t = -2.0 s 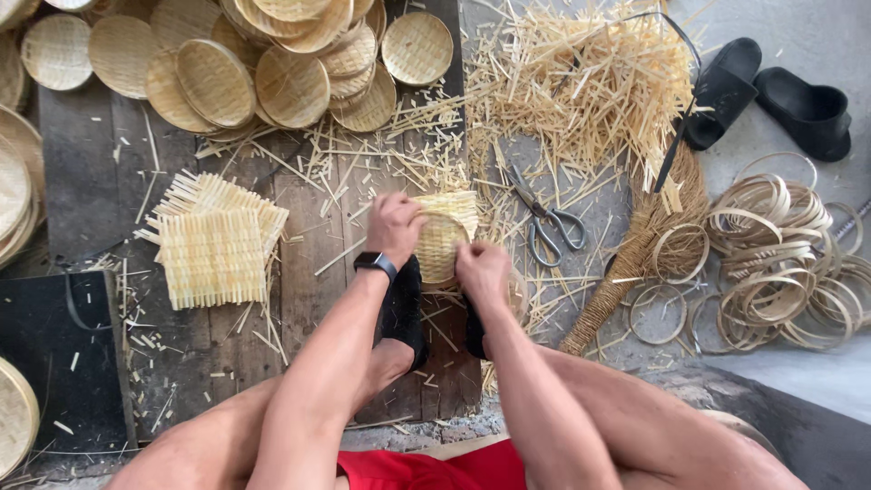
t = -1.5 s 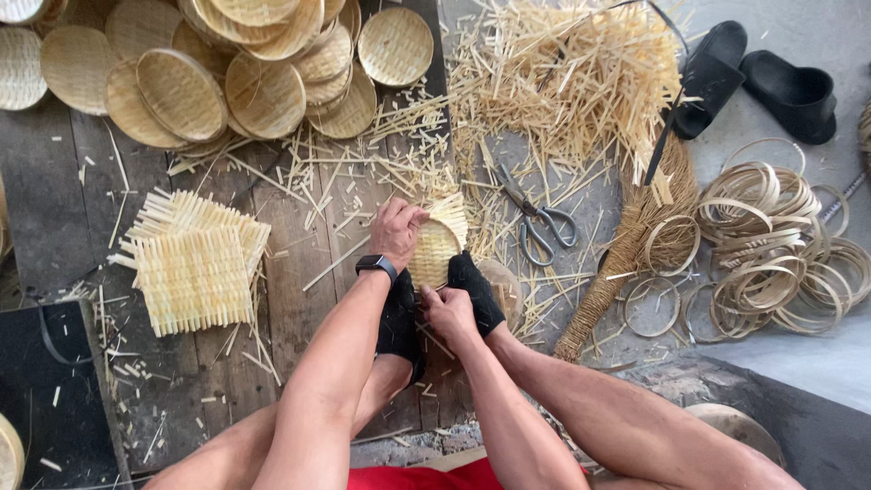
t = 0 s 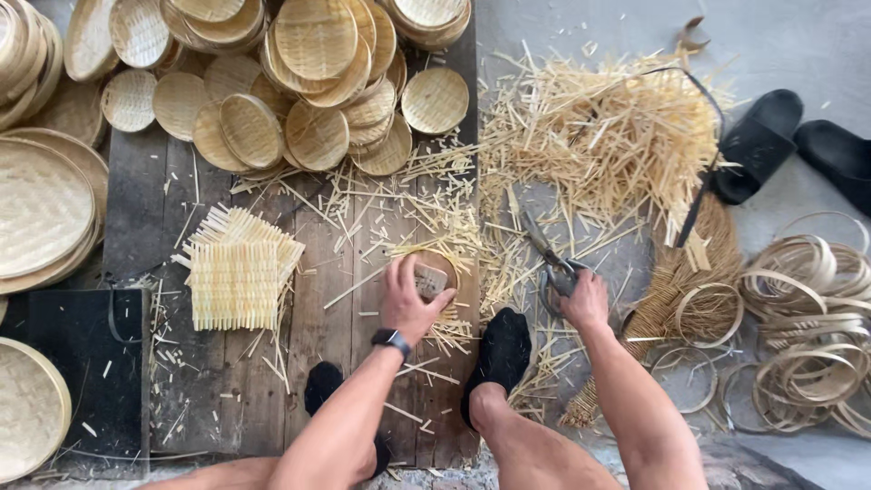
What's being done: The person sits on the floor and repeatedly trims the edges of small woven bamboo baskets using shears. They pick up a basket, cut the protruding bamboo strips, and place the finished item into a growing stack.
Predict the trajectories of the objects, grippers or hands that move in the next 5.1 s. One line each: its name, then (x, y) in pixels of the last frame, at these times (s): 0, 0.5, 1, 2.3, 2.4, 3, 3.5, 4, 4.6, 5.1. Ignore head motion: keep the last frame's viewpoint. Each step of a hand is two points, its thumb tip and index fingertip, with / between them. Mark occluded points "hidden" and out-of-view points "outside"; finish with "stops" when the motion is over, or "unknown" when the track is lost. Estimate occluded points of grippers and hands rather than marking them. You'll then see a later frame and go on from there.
metal shears: (550, 259) (533, 301) (509, 291) (498, 284) (504, 289) (506, 282) (513, 275) (506, 278) (493, 273) (495, 274)
round wooden mold with block handle: (430, 279) (451, 280) (448, 279) (455, 287) (451, 288) (447, 284) (442, 278) (448, 280) (449, 282) (450, 288)
bamboo hoop: (427, 276) (446, 279) (446, 276) (449, 285) (445, 284) (444, 279) (441, 275) (445, 278) stops
left hand: (449, 293)/(415, 257) (459, 301)/(458, 255) (465, 296)/(434, 257) (451, 308)/(465, 279) (452, 310)/(460, 278) (457, 306)/(444, 264) (454, 296)/(430, 257) (448, 296)/(447, 258) (463, 302)/(461, 266) (454, 312)/(470, 284)
right hand: (562, 297)/(580, 273) (522, 311)/(548, 315) (524, 301)/(540, 295) (521, 298)/(534, 288) (533, 299)/(540, 293) (525, 293)/(540, 286) (527, 291)/(546, 286) (525, 291)/(540, 285) (508, 294)/(529, 277) (513, 291)/(532, 280)

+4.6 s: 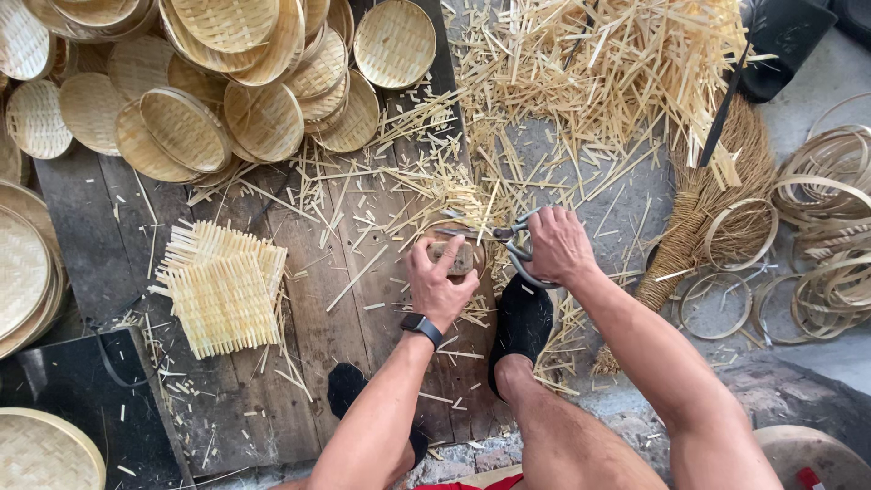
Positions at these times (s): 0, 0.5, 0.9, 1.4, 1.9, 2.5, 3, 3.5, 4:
metal shears: (501, 235) (502, 236) (515, 237) (566, 205) (574, 203) stops
round wooden mold with block handle: (453, 255) (455, 261) (455, 263) (460, 267) (464, 282) (464, 282) (449, 255) (450, 272) (462, 268)
woven bamboo mat: (446, 237) (449, 243) (452, 246) (461, 248) (463, 265) (463, 265) (450, 263) (438, 264) (443, 249)
bamboo hoop: (448, 255) (450, 261) (451, 262) (460, 265) (463, 268) (463, 271) (450, 259) (440, 271) (443, 252)
left hand: (472, 275)/(462, 237) (463, 288)/(475, 256) (452, 294)/(475, 274) (466, 270)/(445, 238) (450, 248)/(449, 240) (446, 246)/(442, 240) (420, 267)/(434, 263) (421, 257)/(421, 265) (426, 246)/(432, 236)
right hand: (522, 251)/(543, 227) (527, 247)/(547, 229) (527, 255)/(558, 233) (571, 242)/(600, 218) (490, 262)/(491, 259) (486, 260)/(488, 259) (478, 264)/(479, 269) (474, 269)/(486, 250) (450, 285)/(468, 264)

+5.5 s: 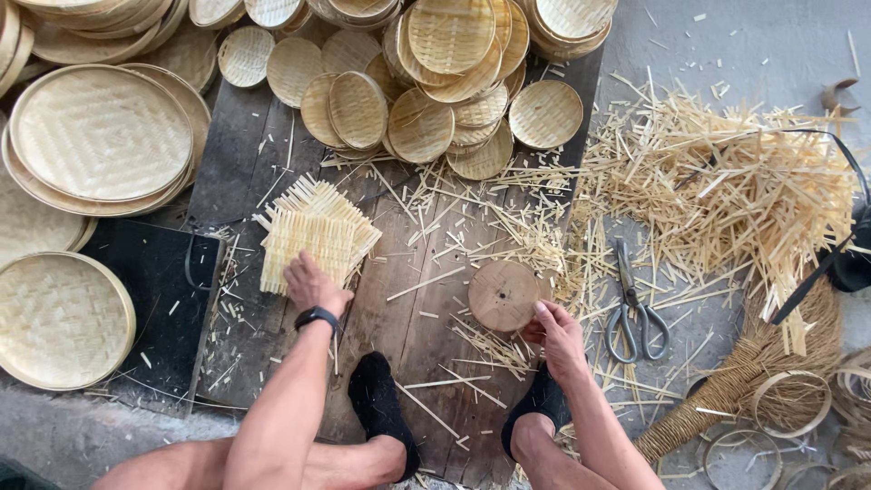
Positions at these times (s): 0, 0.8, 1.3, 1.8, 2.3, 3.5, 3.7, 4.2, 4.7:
round wooden mold with block handle: (505, 295) hidden hidden (588, 408) (588, 408) hidden hidden hidden hidden
woven bamboo mat: (308, 253) (528, 302) (530, 304) (545, 311) stops
bamboo hoop: hidden hidden hidden hidden (781, 456) (543, 425) (542, 375) (545, 321) (540, 295)
left hand: (344, 287)/(299, 247) (490, 348)/(501, 312) (469, 296)/(464, 285) (471, 281)/(454, 257) (498, 274)/(491, 255) (531, 267)/(528, 336) (532, 266)/(540, 311) (528, 257)/(514, 279) (507, 257)/(505, 264)
right hand: (540, 306)/(532, 305) (541, 310)/(543, 304) (538, 310)/(544, 306) (700, 391)/(703, 391) (778, 428)/(777, 427) (542, 354)/(549, 341) (547, 329)/(564, 319) (612, 292)/(604, 329) (584, 300)/(586, 300)

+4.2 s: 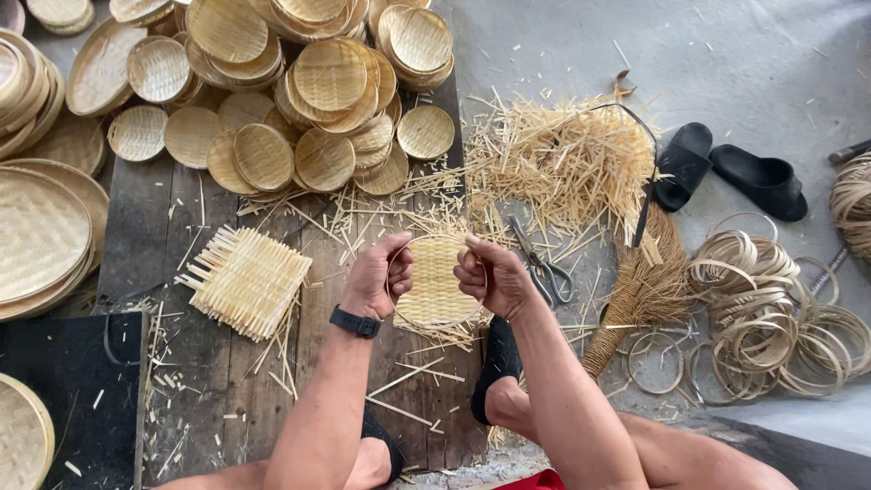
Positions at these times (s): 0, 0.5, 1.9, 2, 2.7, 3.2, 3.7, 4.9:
bamboo hoop: (437, 280) (429, 273) (433, 273) (433, 269) (435, 278) (452, 277) (452, 278) (432, 301)
left hand: (404, 235)/(400, 256) (390, 252)/(391, 259) (398, 270)/(393, 265) (401, 270)/(395, 263) (404, 264)/(397, 268) (454, 243)/(452, 240) (438, 245)/(451, 245) (439, 319)/(423, 293)
right hand: (474, 237)/(480, 266) (463, 263)/(465, 264) (461, 260)/(465, 253) (462, 259)/(467, 253) (465, 267)/(470, 261) (443, 300)/(441, 312) (473, 263)/(484, 267) (532, 298)/(543, 292)

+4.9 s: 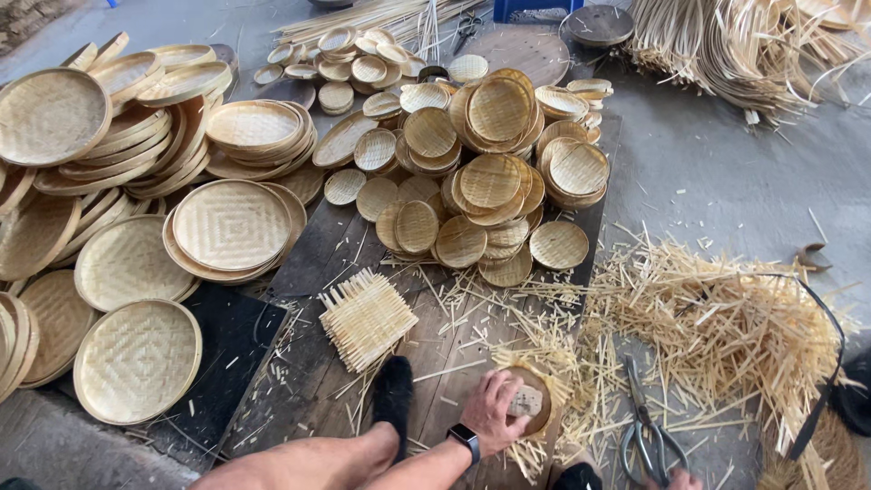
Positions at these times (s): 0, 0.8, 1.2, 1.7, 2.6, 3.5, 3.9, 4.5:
metal shears: (642, 425) (629, 431) (608, 372) (596, 384) (592, 389) (588, 388) (588, 385) (587, 398)
round wooden mold with block handle: (524, 402) (565, 348) (575, 342) (573, 351) (577, 344) stops
bamboo hoop: (523, 400) (532, 381) stops
left hand: (523, 422)/(516, 389) (523, 419)/(530, 374) (524, 417)/(527, 374) (526, 423)/(530, 383) (523, 418)/(532, 382) (525, 428)/(533, 379) (531, 426)/(530, 381) (510, 421)/(531, 392)
right hand: (638, 453)/(655, 454) (591, 484)/outside (572, 445)/(603, 439) (584, 438)/(603, 441) (584, 445)/(604, 448) (584, 446)/(599, 442) (586, 449)/(602, 440) (593, 459)/(606, 454)

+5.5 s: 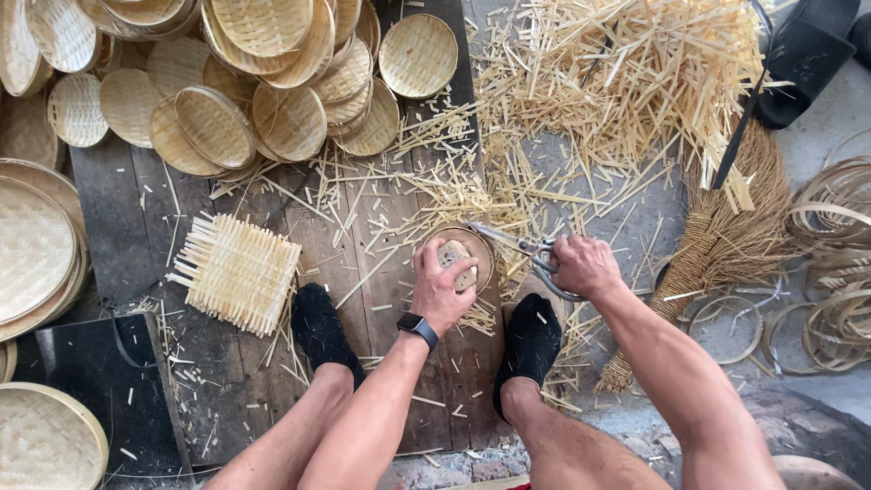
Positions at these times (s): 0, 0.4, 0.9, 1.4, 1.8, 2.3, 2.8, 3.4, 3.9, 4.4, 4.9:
metal shears: (528, 249) (575, 220) stops
round wooden mold with block handle: (457, 263) (465, 287) (465, 287) (461, 284) (450, 300) (435, 330) (444, 313) (396, 311) (403, 299) hidden hidden
woven bamboo mat: (455, 245) (459, 255) (470, 278) (463, 283) (455, 263) (430, 262) outside hidden hidden hidden hidden
bamboo hoop: (455, 261) (459, 269) (471, 287) (463, 283) (454, 272) (430, 262) outside hidden hidden hidden hidden
woven bamboo mat: (238, 274) (238, 274) (238, 274) (238, 274) (238, 274) (238, 274) (238, 274) (238, 274) (226, 268) (443, 264) (457, 273)
left hand: (469, 287)/(473, 262) (434, 240)/(422, 236) (455, 261)/(454, 255) (438, 294)/(447, 286) (441, 276)/(439, 263) (411, 234)/(422, 244) (363, 209)/(384, 210) (369, 251)/(356, 238) (245, 272)/(251, 267) (454, 311)/(461, 290) (428, 273)/(421, 264)
right hand: (558, 264)/(567, 256) (574, 263)/(598, 235) (495, 273)/(497, 275) (494, 282)/(495, 284) (494, 269)/(495, 270) (501, 274)/(492, 265) (504, 271)/(497, 260) (481, 262)/(485, 269) (499, 256)/(495, 267) (500, 255)/(497, 255) (492, 267)/(496, 261)

